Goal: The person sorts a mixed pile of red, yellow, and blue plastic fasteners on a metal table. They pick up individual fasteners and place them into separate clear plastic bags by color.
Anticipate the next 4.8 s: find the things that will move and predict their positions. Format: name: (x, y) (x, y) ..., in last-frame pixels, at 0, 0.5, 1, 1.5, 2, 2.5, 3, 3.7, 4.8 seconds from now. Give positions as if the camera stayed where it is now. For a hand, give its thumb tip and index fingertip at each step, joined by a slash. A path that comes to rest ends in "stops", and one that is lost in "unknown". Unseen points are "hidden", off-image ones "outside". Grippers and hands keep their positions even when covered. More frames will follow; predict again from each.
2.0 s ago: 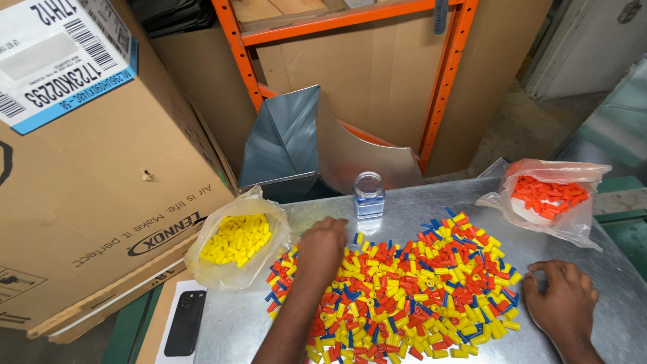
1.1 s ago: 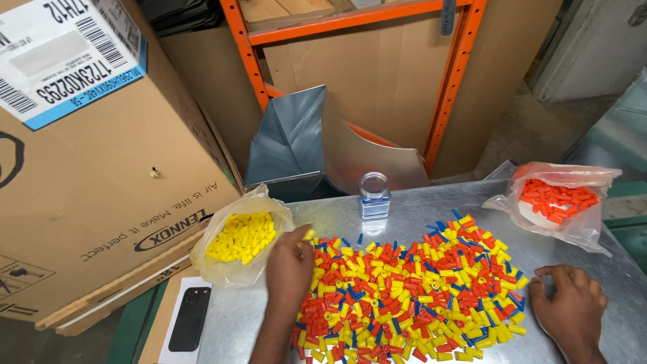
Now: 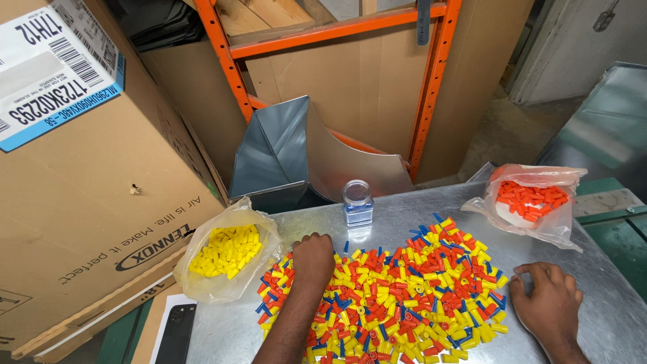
yellow wire connector: hidden hidden (298, 249) (252, 245) hidden hidden hidden hidden hidden
red wire connector: hidden hidden hidden hidden hidden (309, 255) (274, 243) (476, 231) hidden
left hand: (332, 258)/(328, 243) (330, 257)/(326, 242) (298, 249)/(298, 245) (263, 237)/(258, 228) (331, 257)/(327, 243) (304, 249)/(307, 247) (268, 244)/(273, 241) (471, 230)/(476, 232) (414, 241)/(409, 240)

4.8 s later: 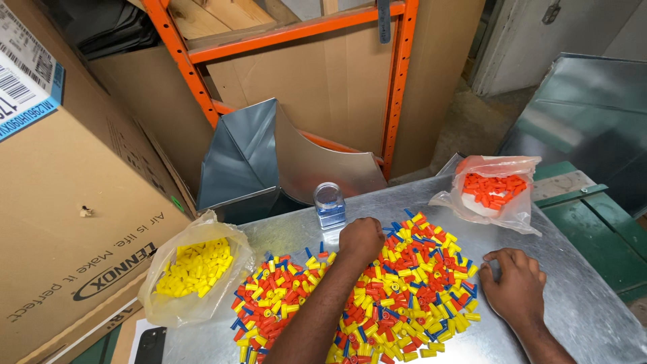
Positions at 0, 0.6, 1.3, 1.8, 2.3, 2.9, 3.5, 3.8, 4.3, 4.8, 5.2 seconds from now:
red wire connector: hidden hidden hidden hidden hidden (407, 217) (476, 214) hidden hidden hidden hidden
left hand: (386, 236)/(381, 235) (391, 216)/(398, 217) (457, 197)/(462, 194) (396, 240)/(387, 234) (397, 246)/(389, 228) (400, 212)/(407, 213) (472, 200)/(467, 190) (413, 204)/(419, 209) (380, 232)/(384, 222) (355, 200)/(359, 200) (327, 196)/(323, 189)

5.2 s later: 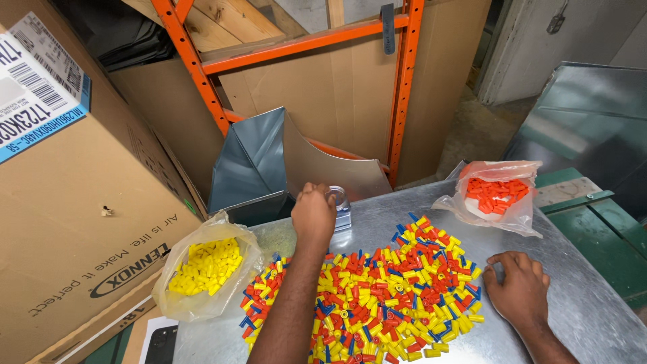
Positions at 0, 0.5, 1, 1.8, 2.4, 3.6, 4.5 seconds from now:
blue plastic anchor: (413, 217) hidden hidden (336, 188) hidden hidden hidden
left hand: (333, 198)/(329, 192) (409, 221)/(412, 215) (408, 226)/(414, 214) (337, 191)/(336, 184) (422, 217)/(426, 211) (257, 265)/(260, 264) (425, 236)/(433, 223)

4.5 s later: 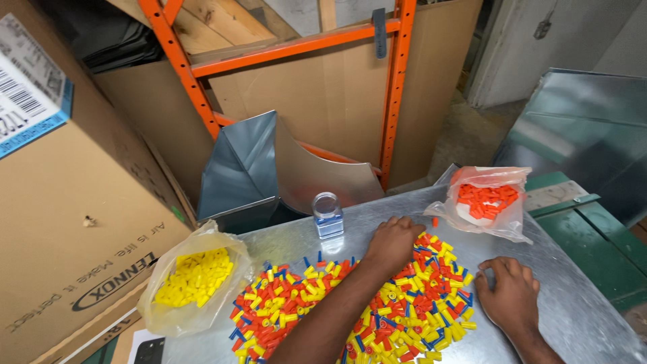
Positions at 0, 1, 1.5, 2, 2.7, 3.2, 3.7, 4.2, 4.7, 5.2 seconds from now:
red wire connector: (436, 221) (395, 214) hidden hidden hidden hidden hidden hidden hidden hidden
left hand: (415, 241)/(423, 227) (401, 214)/(408, 217) (464, 212)/(461, 205) (389, 225)/(397, 225) (401, 211)/(401, 206) (465, 212)/(463, 206) (395, 218)/(404, 221) (383, 240)/(389, 232) (373, 217)/(378, 213) (344, 205)/(344, 197)

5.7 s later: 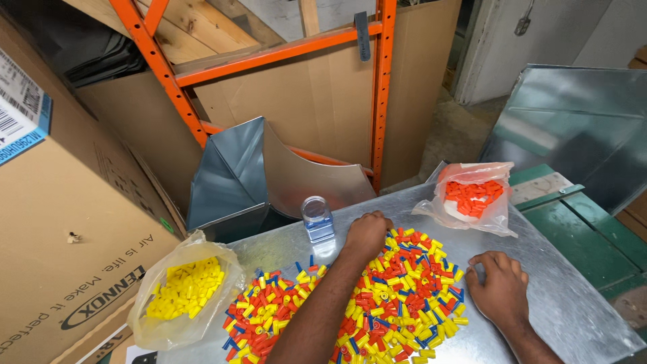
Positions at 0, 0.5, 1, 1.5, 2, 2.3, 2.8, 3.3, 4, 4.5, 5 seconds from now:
blue plastic anchor: (380, 225) (377, 216) (315, 211) hidden hidden hidden hidden hidden hidden hidden hidden
blue plastic anchor: hidden hidden hidden hidden hidden (344, 251) (307, 208) hidden hidden hidden hidden
blue plastic anchor: (311, 261) (311, 261) (311, 261) (311, 261) (311, 261) (311, 261) (311, 261) (311, 261) (307, 234) (303, 212) hidden
left hand: (383, 238)/(394, 227) (374, 220)/(379, 218) (317, 213)/(317, 206) (341, 234)/(343, 230) (341, 266)/(349, 262) (339, 253)/(343, 253) (304, 215)/(303, 210) (291, 224)/(297, 225) (301, 239)/(303, 238) (303, 214)/(304, 208) (298, 251)/(290, 249)

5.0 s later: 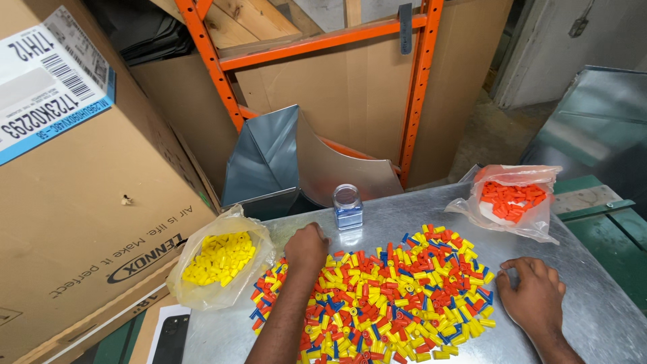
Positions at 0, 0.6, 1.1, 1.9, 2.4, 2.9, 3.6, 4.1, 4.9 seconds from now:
blue plastic anchor: hidden (330, 230) (331, 208) hidden hidden hidden hidden hidden hidden
yellow wire connector: hidden hidden hidden hidden (341, 248) (240, 253) hidden hidden hidden
left hand: (329, 236)/(321, 233) (322, 226)/(327, 226) (322, 209)/(325, 205) (359, 233)/(362, 234) (359, 248)/(355, 250) (256, 247)/(256, 247) (323, 257)/(325, 250) (327, 244)/(328, 246) (239, 252)/(225, 243)

